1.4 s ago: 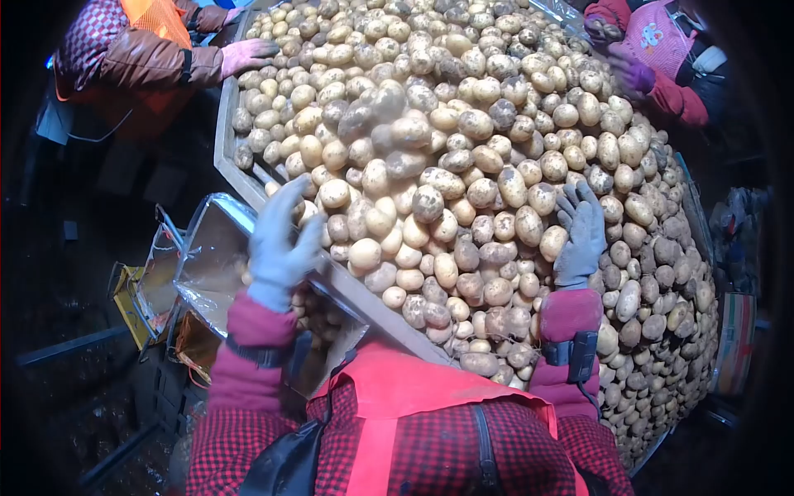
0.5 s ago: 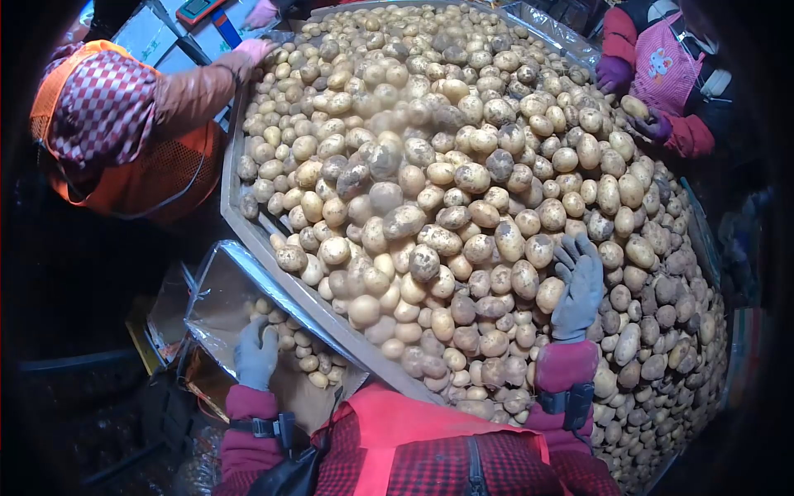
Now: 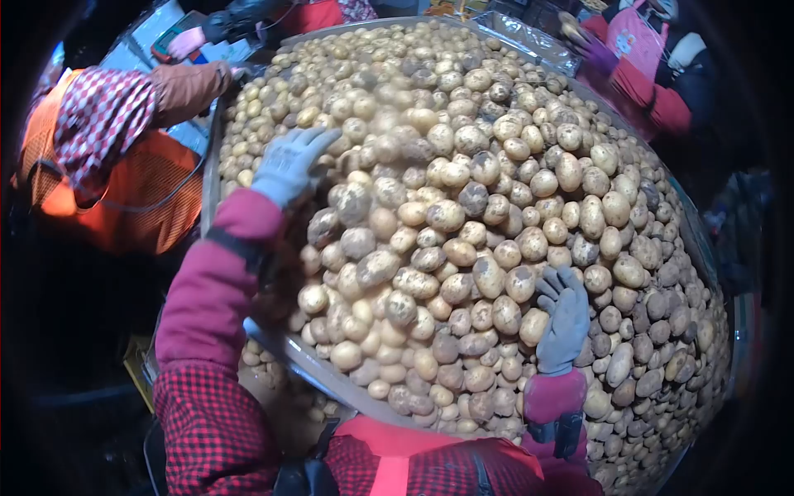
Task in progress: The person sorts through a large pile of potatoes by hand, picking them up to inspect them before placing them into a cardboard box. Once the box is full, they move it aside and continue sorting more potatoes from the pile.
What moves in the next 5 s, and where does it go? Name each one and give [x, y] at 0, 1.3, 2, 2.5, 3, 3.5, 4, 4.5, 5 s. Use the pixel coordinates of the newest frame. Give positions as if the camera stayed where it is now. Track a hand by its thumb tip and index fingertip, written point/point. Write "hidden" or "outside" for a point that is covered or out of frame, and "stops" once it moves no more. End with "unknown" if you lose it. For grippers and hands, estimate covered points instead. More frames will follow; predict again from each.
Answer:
pair of oblong speckled potatoes: hidden hidden hidden hidden hidden [409, 143] [379, 123] [288, 367] [291, 413]
left hand: [320, 166]/[335, 131] [252, 360]/[247, 334] [416, 119]/[391, 121] [422, 158]/[412, 139] [421, 147]/[419, 135] [422, 157]/[419, 138] [383, 97]/[386, 99] [245, 358]/[278, 333] [262, 409]/[284, 387]
right hand: [573, 290]/[563, 267] [569, 284]/[560, 262] [544, 267]/[545, 246] [542, 263]/[543, 243] [541, 264]/[544, 244] [542, 263]/[544, 244] [543, 265]/[543, 245] [548, 255]/[541, 235] [464, 343]/[488, 295]

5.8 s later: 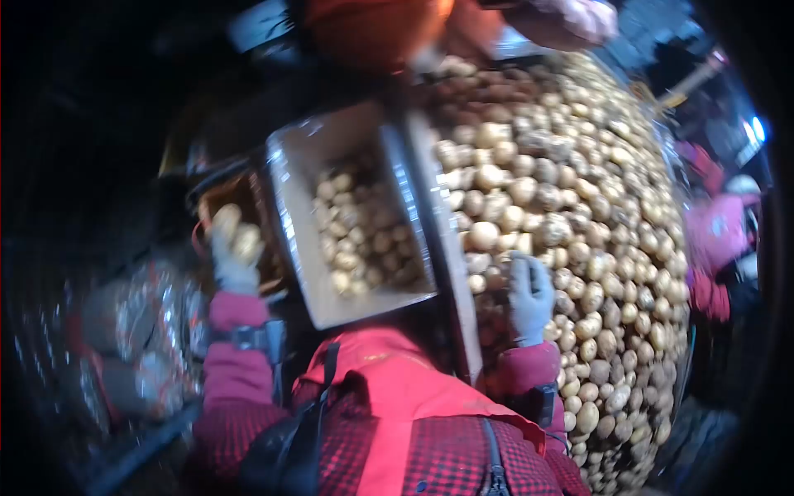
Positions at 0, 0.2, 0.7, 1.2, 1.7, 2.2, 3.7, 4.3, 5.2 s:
smooth oval potato: hidden hidden hidden hidden hidden hidden [618, 189] [633, 259] [597, 303]
left hand: [221, 231]/[222, 217] [224, 233]/[219, 223] [446, 185]/[442, 149] [493, 205]/[503, 172] [487, 205]/[495, 176] [513, 200]/[531, 169] [623, 177]/[624, 170] [625, 271]/[652, 255] [601, 128]/[606, 119]
right hand: [514, 263]/[511, 254] [510, 262]/[507, 253] [587, 299]/[597, 285] [612, 315]/[621, 308] [612, 314]/[620, 307] [609, 278]/[613, 264] [598, 275]/[601, 263] [625, 285]/[624, 264] [615, 292]/[599, 268]

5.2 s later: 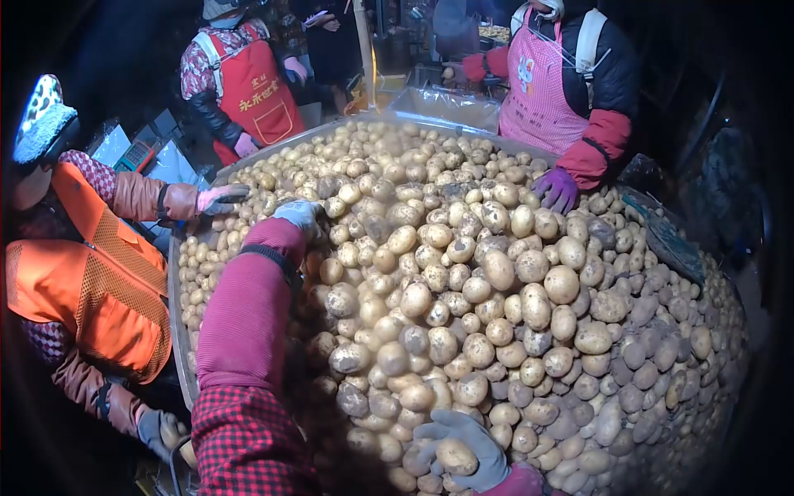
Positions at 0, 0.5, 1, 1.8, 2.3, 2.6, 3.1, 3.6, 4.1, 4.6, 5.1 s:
smooth oval potato: [457, 456] [455, 456] [447, 465] outside outside outside outside hidden hidden hidden hidden
dirt-speckled yellow potato: hidden hidden [291, 345] outside outside outside hidden hidden hidden hidden hidden
left hand: [322, 243]/[321, 219] [315, 255]/[320, 247] [257, 346]/[279, 314] outside outside outside outside outside/[227, 484] [457, 446]/[487, 416] [587, 302]/[579, 270] [513, 355]/[523, 323]
right hand: [469, 424]/[435, 413] [448, 453]/[432, 421] [432, 464]/[429, 426] outside outside outside outside outside [505, 488]/[478, 464] [508, 464]/[477, 457] [503, 469]/[470, 454]

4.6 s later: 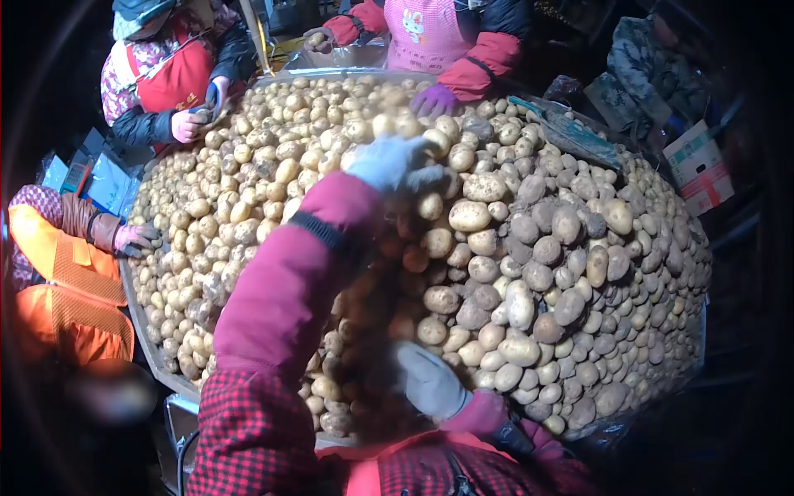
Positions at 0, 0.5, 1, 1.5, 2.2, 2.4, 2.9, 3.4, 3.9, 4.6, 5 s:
pair of round yellow potatoes: hidden [381, 218] [362, 241] [285, 335] [279, 415] [274, 413] [278, 413] [276, 409] [273, 417] [214, 456] hidden
pair of round speckled potatoes: hidden hidden hidden hidden hidden hidden [302, 231] [294, 237] [287, 382] hidden hidden
left hand: [440, 178]/[432, 154] [384, 242]/[385, 210] [376, 253]/[361, 222] [234, 326]/[280, 294] [243, 406]/[276, 374] [242, 405]/[274, 376] [252, 408]/[289, 379] [250, 404]/[281, 371] [238, 413]/[267, 380] [229, 467]/[209, 462] [231, 421]/[209, 407]
right hand: [400, 348]/[372, 345] [400, 355]/[374, 348] [395, 359]/[374, 344] [382, 378]/[355, 359] [372, 164]/[383, 131] [373, 175]/[387, 144] [312, 244]/[290, 210] [295, 255]/[288, 226] [267, 348]/[252, 359] [226, 452]/[222, 440] [287, 446]/[276, 421]

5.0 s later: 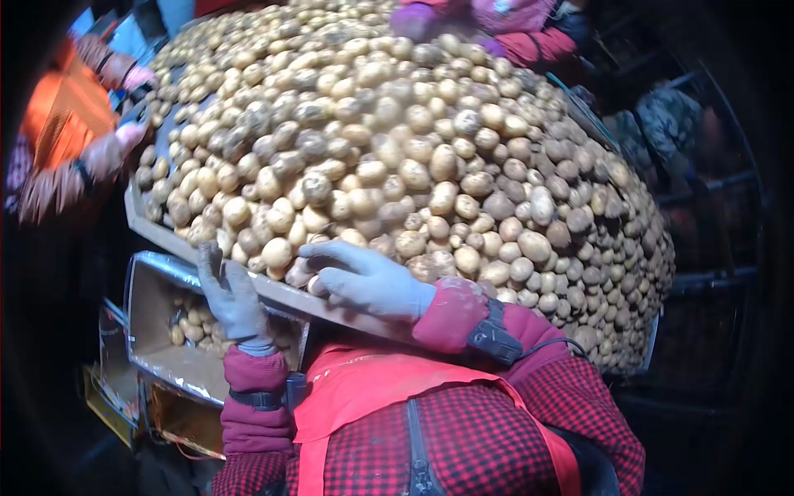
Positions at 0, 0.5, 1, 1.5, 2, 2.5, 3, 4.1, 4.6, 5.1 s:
pair of pale yellow potatoes: hidden hidden [416, 160] [396, 165] hidden hidden hidden hidden hidden hidden
pair of large smooth pale potatoes: hidden hidden hidden hidden hidden hidden hidden hidden [525, 223] [514, 238]
large lumpy potato: hidden [492, 334] [492, 334] [492, 334] [492, 334] [492, 334] [492, 334] [492, 334] [493, 328] [521, 300]
left hand: [230, 265]/[204, 246] [322, 254]/[310, 222] [326, 253]/[316, 221] [325, 264]/[320, 238] [333, 265]/[324, 240] [344, 269]/[345, 241] [345, 266]/[347, 242] [488, 235]/[519, 204] [509, 235]/[547, 223] [520, 242]/[532, 222]
right hand: [320, 282]/[303, 257] [427, 157]/[434, 130] [413, 155]/[416, 132] [387, 137]/[372, 119] [220, 321]/[200, 264] [539, 253]/[559, 230] [530, 244]/[548, 220] [542, 283]/[549, 259] [488, 338]/[513, 307] [549, 301]/[530, 284]

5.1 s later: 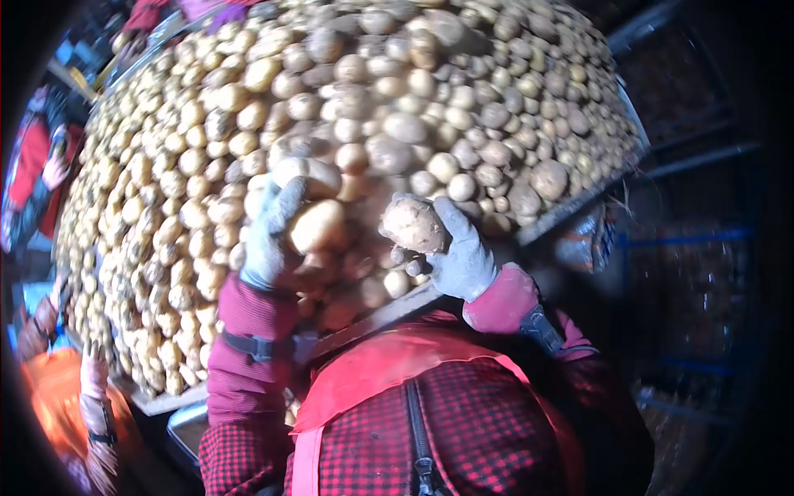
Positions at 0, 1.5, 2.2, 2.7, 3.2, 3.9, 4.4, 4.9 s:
pair of large smooth pale potatoes: [311, 202] [259, 472] hidden hidden hidden hidden hidden hidden
large lumpy potato: [413, 224] [251, 451] hidden hidden hidden hidden hidden hidden
left hand: [321, 199]/[319, 163] [252, 478]/[242, 471] outside [191, 368]/[146, 370] [154, 303]/[116, 284] [108, 263]/[87, 262] [134, 305]/[122, 296] [130, 323]/[117, 312]
right hand: [435, 209]/[400, 207] [236, 469]/[235, 454] [264, 478]/[266, 468] [207, 352]/[201, 341] [206, 279]/[201, 281] [209, 274]/[206, 284] [203, 273]/[198, 283] [197, 275]/[198, 285]

